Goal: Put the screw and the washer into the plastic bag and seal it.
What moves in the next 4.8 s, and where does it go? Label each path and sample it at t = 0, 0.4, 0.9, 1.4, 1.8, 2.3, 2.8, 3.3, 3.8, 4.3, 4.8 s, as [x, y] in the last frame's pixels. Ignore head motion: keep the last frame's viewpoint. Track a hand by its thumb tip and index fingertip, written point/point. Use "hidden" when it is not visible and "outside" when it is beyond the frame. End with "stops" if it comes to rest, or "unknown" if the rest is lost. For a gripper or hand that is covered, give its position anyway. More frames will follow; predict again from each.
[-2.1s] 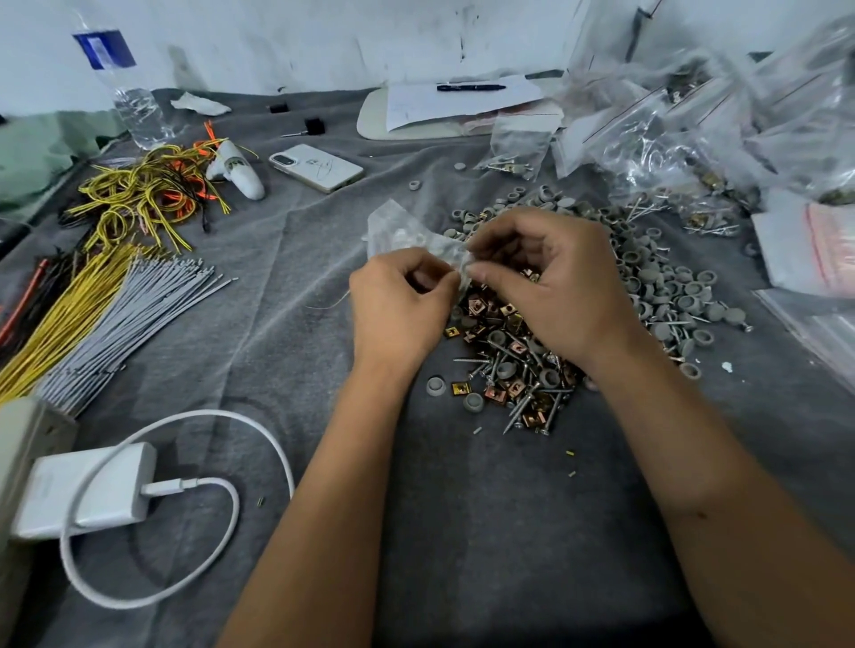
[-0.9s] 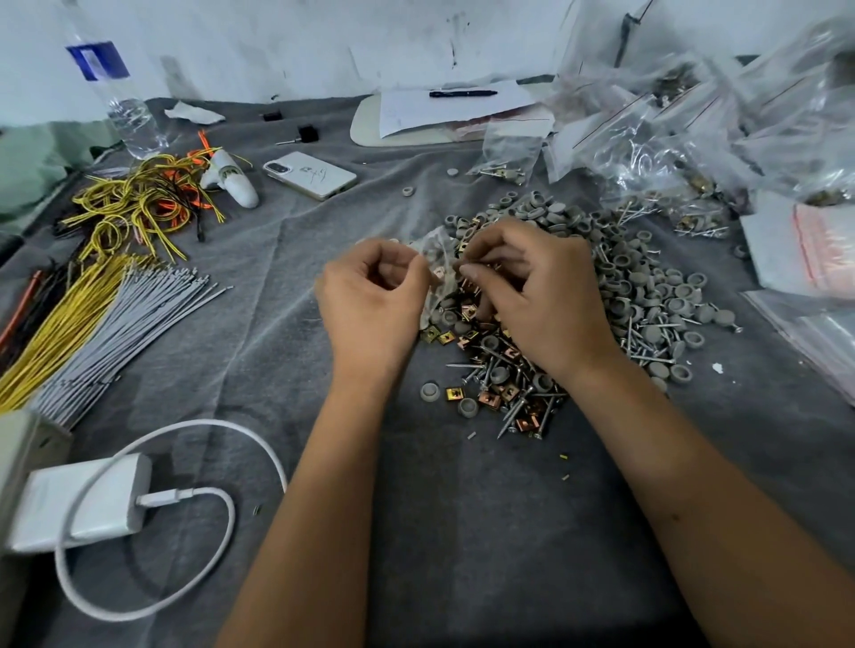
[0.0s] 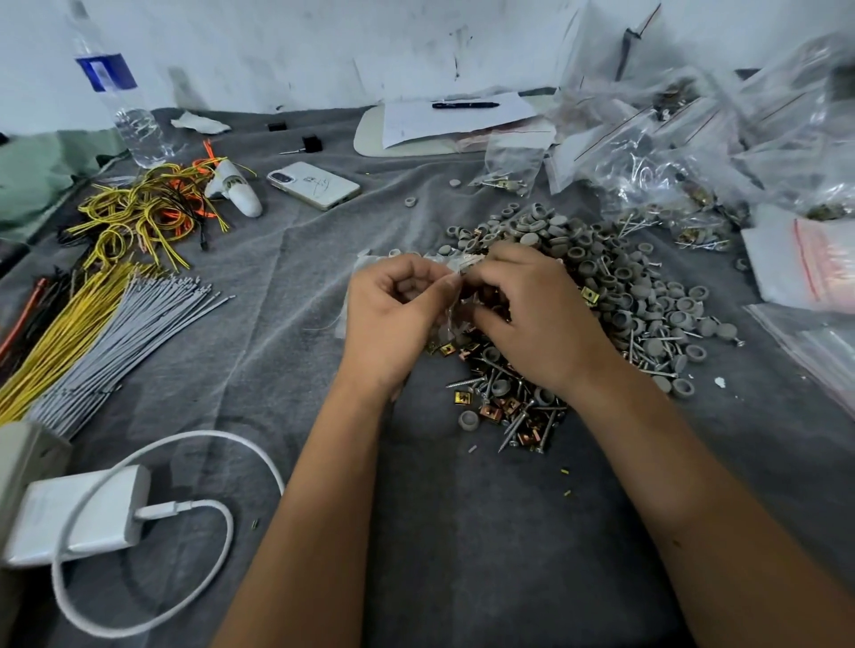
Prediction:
small clear zip bag with red seal line: [434, 278] [436, 283] [449, 285] [446, 299] [428, 287] [439, 288] [448, 293] [447, 292] [456, 297] [446, 291] [422, 283]
round grey plastic washer: [468, 420] [468, 420] [468, 420] [468, 420] [463, 385] [456, 341] hidden hidden hidden hidden hidden
left hand: [454, 281]/[454, 287] [429, 272]/[429, 280] [444, 279]/[443, 287] [438, 278]/[440, 284] [415, 268]/[419, 281] [426, 276]/[429, 283] [444, 278]/[446, 286] [440, 281]/[442, 286] [456, 281]/[455, 293] [432, 275]/[436, 279] [410, 262]/[414, 270]
right hand: [466, 310]/[462, 288] [461, 368]/[476, 345] [473, 315]/[475, 302] [465, 306]/[465, 285] [450, 422]/[448, 398] [444, 327]/[450, 332] [467, 305]/[464, 292] [489, 391]/[483, 374] [466, 277]/[468, 271] [467, 297]/[461, 277] [448, 389]/[457, 365]

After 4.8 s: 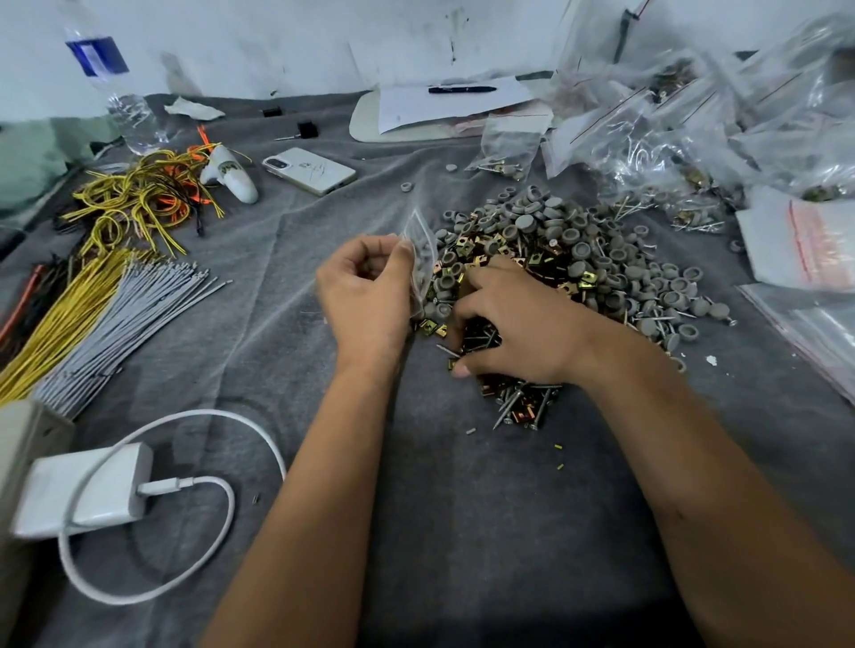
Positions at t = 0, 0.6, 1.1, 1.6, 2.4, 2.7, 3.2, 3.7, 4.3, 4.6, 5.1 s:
small clear zip bag with red seal line: [418, 265] [443, 260] [443, 264] [436, 264] [441, 262] [432, 261] [451, 262] [443, 253] [435, 262] [433, 259] [453, 259]
thin silver screw: [449, 353] [457, 273] hidden hidden hidden hidden hidden hidden hidden hidden hidden
left hand: [406, 244]/[410, 251] [439, 258]/[444, 264] [430, 251]/[434, 259] [422, 251]/[425, 257] [428, 251]/[433, 255] [416, 248]/[421, 252] [442, 257]/[443, 262] [454, 269]/[459, 278] [417, 249]/[421, 253] [419, 248]/[422, 252] [445, 259]/[447, 266]
right hand: [445, 369]/[453, 346] [463, 273]/[468, 267] [456, 282]/[461, 264] [461, 311]/[471, 311] [468, 275]/[486, 261] [463, 365]/[474, 349] [475, 271]/[470, 274] [485, 276]/[474, 266] [460, 308]/[475, 297] [468, 362]/[474, 338] [480, 270]/[473, 255]

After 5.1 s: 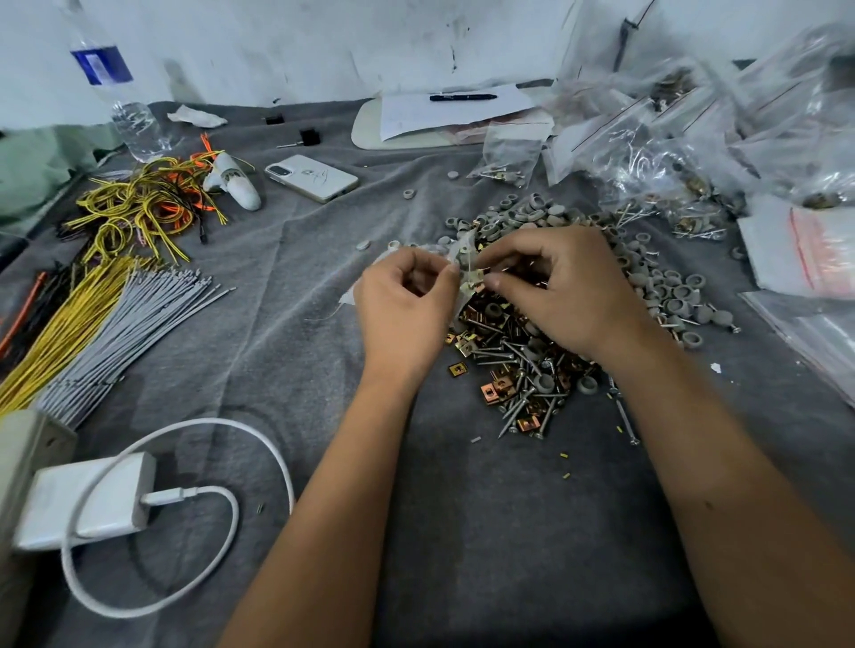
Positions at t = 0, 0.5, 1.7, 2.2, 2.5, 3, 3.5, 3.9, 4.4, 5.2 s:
small clear zip bag with red seal line: [457, 267] [451, 275] [452, 259] [453, 262] [426, 274] [367, 245] [372, 302] stops
left hand: [449, 267]/[451, 274] [448, 259]/[449, 265] [454, 270]/[459, 277] [445, 261]/[447, 266] [399, 248]/[406, 256] [328, 241]/[336, 243] [402, 257]/[409, 264] stops
right hand: [485, 278]/[477, 263] [462, 301]/[449, 292] [475, 284]/[477, 276] [462, 288]/[453, 274] [458, 289]/[444, 279] [461, 342]/[447, 319] [457, 314]/[465, 302] [433, 346]/[446, 316] [436, 347]/[458, 326] [423, 338]/[433, 324]

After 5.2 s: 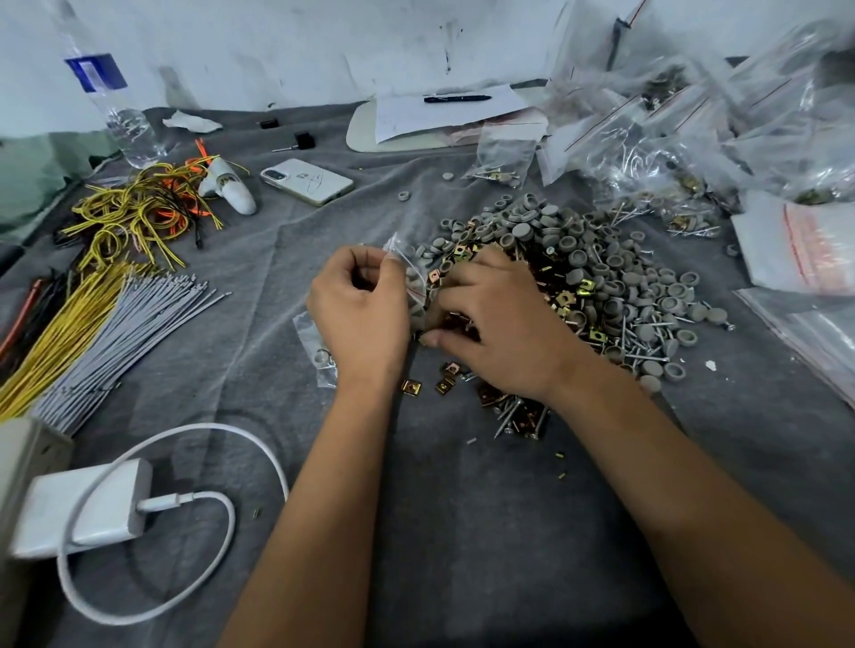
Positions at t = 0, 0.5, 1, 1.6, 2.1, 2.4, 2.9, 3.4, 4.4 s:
small clear zip bag with red seal line: [367, 307] [363, 305] [445, 291] [421, 301] stops
left hand: [389, 261]/[396, 264] [382, 261]/[389, 267] [437, 262]/[440, 274] [434, 266]/[440, 256] [456, 274]/[462, 272] [447, 273]/[449, 259] [430, 270]/[432, 258] [444, 273]/[446, 262] [434, 273]/[438, 260]
right hand: [417, 340]/[428, 326] [421, 295]/[431, 302] [456, 279]/[461, 280] [507, 302]/[504, 265] [506, 251]/[507, 246] [477, 288]/[467, 274] [490, 319]/[499, 290] [478, 277]/[475, 266] [493, 304]/[509, 267]

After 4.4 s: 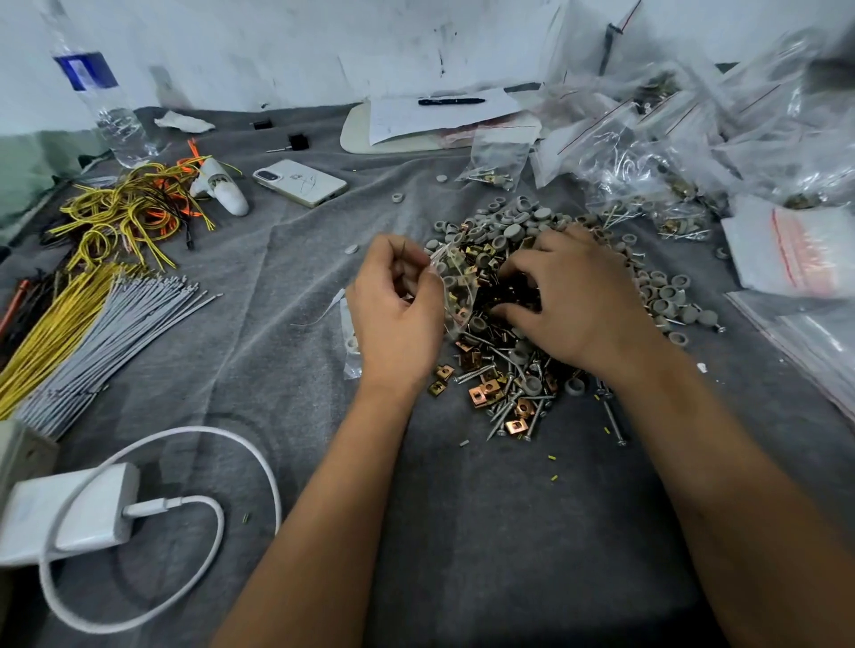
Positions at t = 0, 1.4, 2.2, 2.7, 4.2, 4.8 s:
small clear zip bag with red seal line: [412, 305] [435, 292] [436, 292] [436, 291] [410, 302] [442, 267]
left hand: [426, 275]/[430, 262] [416, 270]/[417, 258] [414, 272]/[416, 257] [416, 272]/[417, 259] [426, 263]/[424, 257] [379, 219]/[406, 229]
right hand: [486, 306]/[502, 269] [493, 287]/[491, 264] [471, 295]/[495, 291] [475, 305]/[481, 284] [449, 281]/[460, 279] [498, 233]/[491, 223]

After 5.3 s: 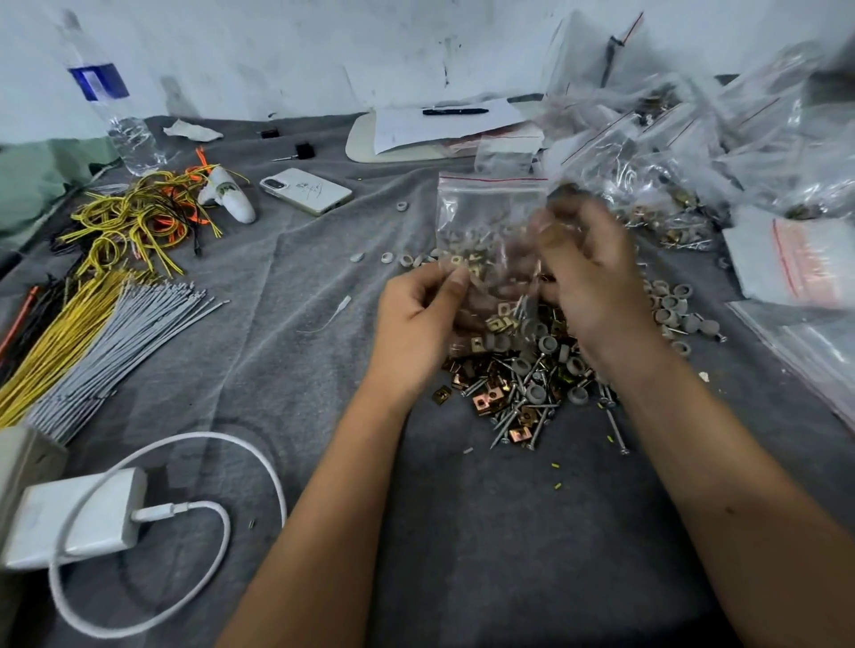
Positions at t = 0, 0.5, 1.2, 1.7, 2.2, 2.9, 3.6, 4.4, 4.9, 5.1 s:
small clear zip bag with red seal line: [489, 257] [477, 295] [471, 334] [472, 346] [472, 348] [477, 353] [475, 344] [467, 342] [467, 334] [466, 334]
left hand: [454, 277]/[474, 297] [442, 260]/[459, 273] [448, 256]/[428, 242] [465, 274]/[463, 275] [466, 282]/[459, 286] [471, 288]/[469, 286] [458, 284]/[452, 288] [452, 281]/[449, 279] [438, 267]/[439, 269] [443, 269]/[441, 268]
right hand: [530, 220]/[532, 216] [500, 264]/[504, 278] [502, 251]/[509, 271] [486, 276]/[484, 277] [481, 287]/[482, 281] [487, 284]/[483, 277] [506, 270]/[504, 268] [500, 268]/[495, 268] [504, 261]/[500, 259] [500, 262]/[496, 261]

